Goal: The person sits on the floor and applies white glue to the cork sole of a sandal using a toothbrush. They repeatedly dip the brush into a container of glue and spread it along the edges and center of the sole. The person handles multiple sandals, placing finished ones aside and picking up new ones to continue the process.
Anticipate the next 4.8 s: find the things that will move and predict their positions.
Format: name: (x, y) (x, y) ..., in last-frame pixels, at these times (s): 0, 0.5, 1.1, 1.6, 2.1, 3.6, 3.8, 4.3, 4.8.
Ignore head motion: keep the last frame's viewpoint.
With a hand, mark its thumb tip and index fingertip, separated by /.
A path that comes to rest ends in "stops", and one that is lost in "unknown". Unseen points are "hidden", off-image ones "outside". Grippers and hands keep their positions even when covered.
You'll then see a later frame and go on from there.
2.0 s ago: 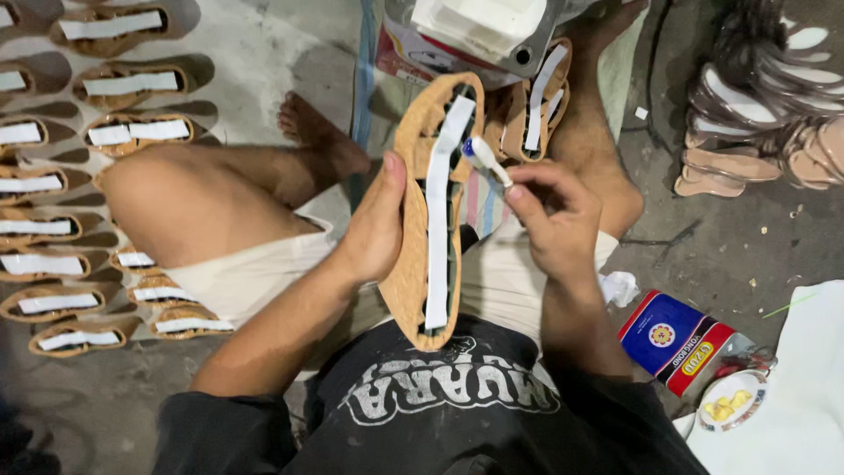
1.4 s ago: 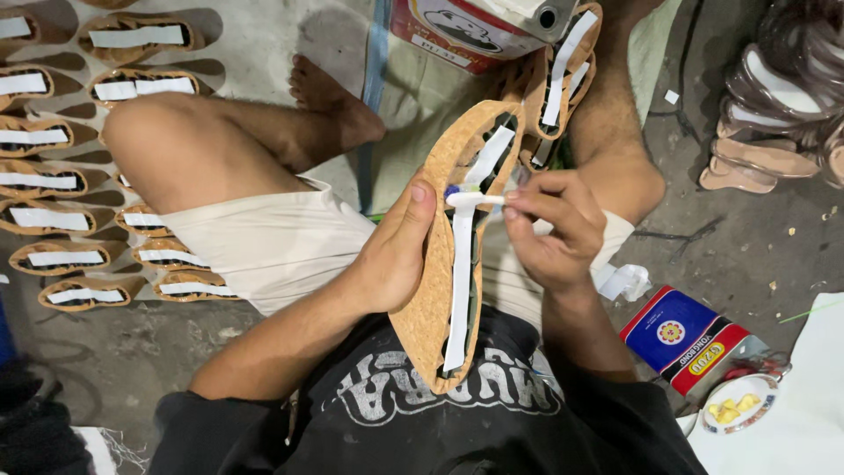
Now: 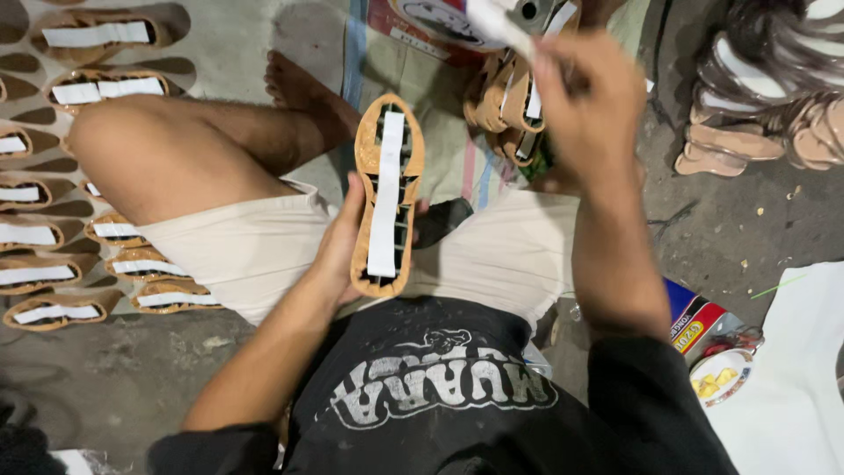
cork wedge sandal sole with white strip: (386, 195) (387, 188) (433, 206) (420, 199) (408, 185) (371, 130) (376, 123) (401, 144) (379, 147)
white and blue toothbrush: (520, 42) (495, 106) (467, 176) (466, 199) (465, 253) hidden (528, 84) (457, 191) (454, 229)
left hand: (353, 176)/(412, 189) (355, 174)/(394, 172) (399, 193)/(425, 159) (387, 200)/(405, 150) (376, 192)/(388, 140) (335, 156)/(357, 124) (342, 153)/(356, 110) (374, 179)/(372, 123) (354, 169)/(358, 117)

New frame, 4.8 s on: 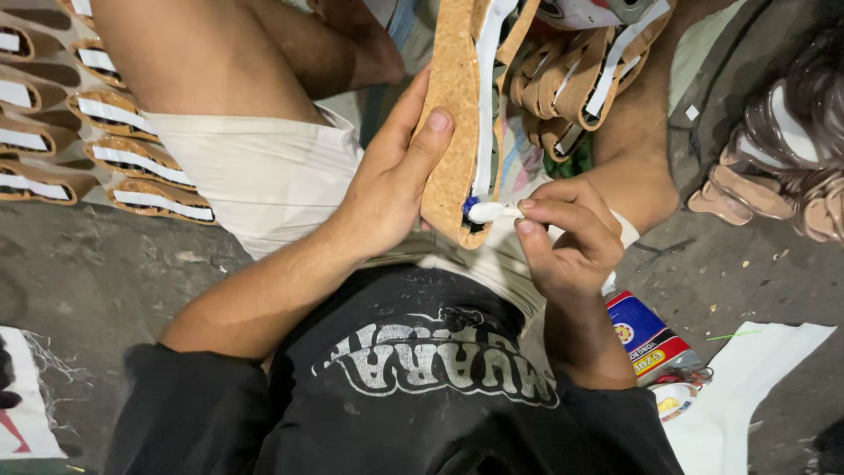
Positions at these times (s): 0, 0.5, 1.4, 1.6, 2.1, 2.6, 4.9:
cork wedge sandal sole with white strip: (472, 99) (480, 110) (425, 105) (442, 115) (430, 91) (480, 157) (429, 118)
white and blue toothbrush: (514, 212) (521, 227) (692, 11) (694, 21) (697, 44) (550, 151) hidden
left hand: (444, 116)/(452, 55) (446, 124)/(465, 84) (424, 134)/(416, 78) (427, 206)/(444, 99) (354, 40)/(399, 20) (446, 178)/(451, 76) (385, 93)/(435, 95)
right hand: (524, 215)/(530, 205) (534, 214)/(539, 204) (696, 53)/(705, 44) unknown

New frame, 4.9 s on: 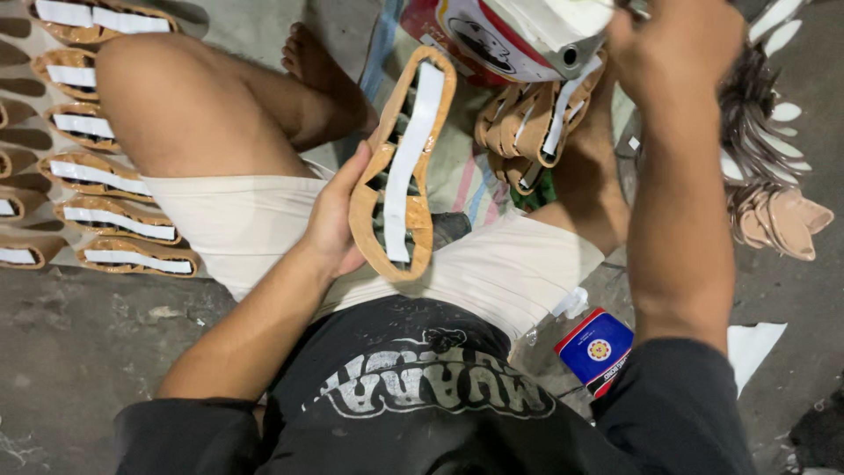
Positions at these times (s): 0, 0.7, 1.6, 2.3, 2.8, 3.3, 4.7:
cork wedge sandal sole with white strip: (404, 165) (459, 184) (448, 159) (450, 152) (406, 160) (408, 121) (454, 138)
white and blue toothbrush: hidden (528, 154) (485, 210) (475, 229) (572, 91) hidden (461, 241)
left hand: (362, 146)/(407, 145) (417, 190)/(419, 122) (410, 180)/(391, 113) (408, 175)/(388, 111) (360, 154)/(387, 135) (332, 134)/(407, 141) (372, 158)/(413, 115)
right hand: (637, 22)/(635, 6) (534, 170)/(542, 157) (494, 213)/(500, 198) (480, 229)/(485, 216) (578, 111)/(580, 106) (647, 40)/(665, 31) (470, 233)/(482, 221)

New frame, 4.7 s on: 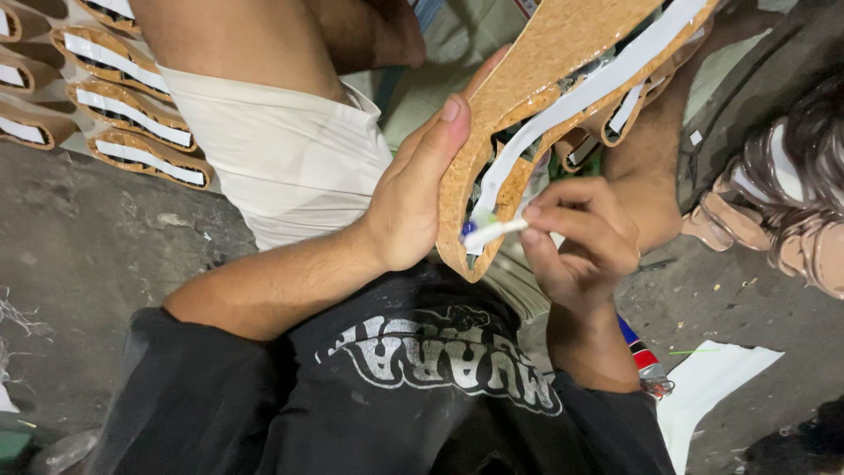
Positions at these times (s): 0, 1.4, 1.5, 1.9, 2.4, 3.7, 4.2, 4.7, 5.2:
cork wedge sandal sole with white strip: (554, 106) (512, 115) (517, 117) (548, 126) (597, 139) (723, 286) outside outside outside
white and blue toothbrush: (517, 226) (526, 260) (534, 276) (558, 189) (740, 97) outside (810, 250) (721, 191) (699, 166)
left hand: (453, 106)/(508, 64) (406, 67)/(512, 84) (400, 74)/(505, 85) (406, 89)/(503, 102) (438, 125)/(524, 137) (515, 225)/(555, 81) (388, 57)/outside outside outside
right hand: (528, 219)/(550, 211) (542, 255)/(552, 244) (540, 264)/(549, 251) (568, 201)/(583, 196) (727, 126)/(764, 125) (689, 299)/(763, 228) (715, 245)/(773, 214) (631, 180)/(667, 180) (611, 156)/(648, 157)

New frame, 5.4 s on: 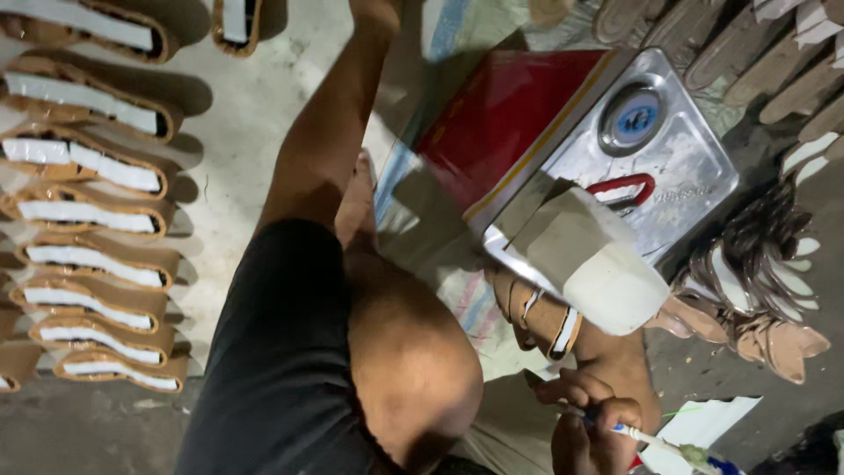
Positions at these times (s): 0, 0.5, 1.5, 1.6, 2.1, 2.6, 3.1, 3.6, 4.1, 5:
white and blue toothbrush: (644, 437) (736, 460) (730, 325) (729, 315) outside (707, 295) (725, 396) outside outside outside
cork wedge sandal sole with white strip: hidden hidden (577, 308) (596, 318) outside (442, 463) (457, 464) outside outside outside
left hand: (413, 10)/(404, 11) (358, 130)/(355, 108) (328, 461)/(305, 470) (344, 459)/(322, 458) outside (422, 449)/(458, 442) (432, 448)/(477, 447) outside outside outside
right hand: (576, 408)/(600, 410) (650, 418)/(685, 422) (641, 293)/(673, 293) (663, 312)/(687, 318) outside (704, 311)/(714, 298) (737, 421)/(745, 406) outside outside outside

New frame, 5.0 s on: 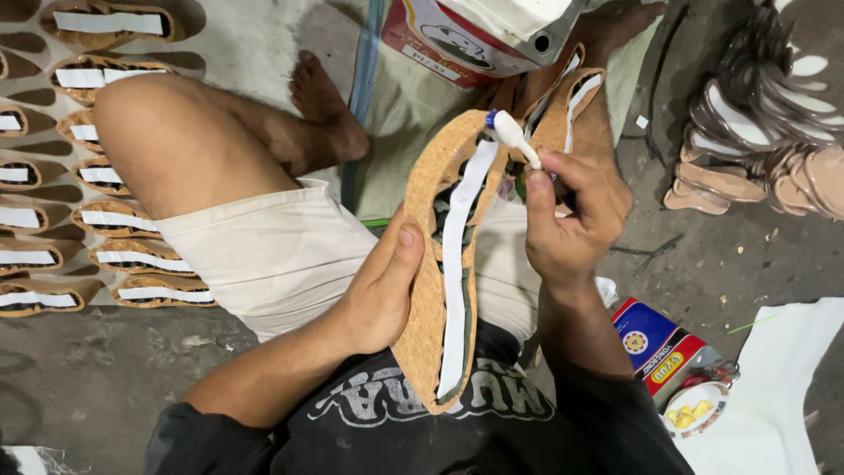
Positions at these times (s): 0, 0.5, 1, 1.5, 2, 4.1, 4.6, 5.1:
white and blue toothbrush: (530, 154) (563, 41) (516, 119) (474, 188) (484, 192) hidden (594, 58) (474, 210)
cork wedge sandal sole with white strip: (451, 257) (400, 193) (402, 183) (440, 206) (447, 212) (405, 167) (396, 148) (422, 169)
left hand: (411, 228)/(448, 191) (369, 185)/(419, 192) (371, 188)/(398, 160) (403, 215)/(421, 170) (413, 229)/(424, 172) (371, 189)/(401, 164) (365, 176)/(389, 146) (388, 203)/(397, 153)
right hand: (537, 169)/(547, 159) (579, 67)/(579, 49) (606, 19)/(607, 5) (487, 204)/(491, 188) (496, 196)/(501, 189) unknown

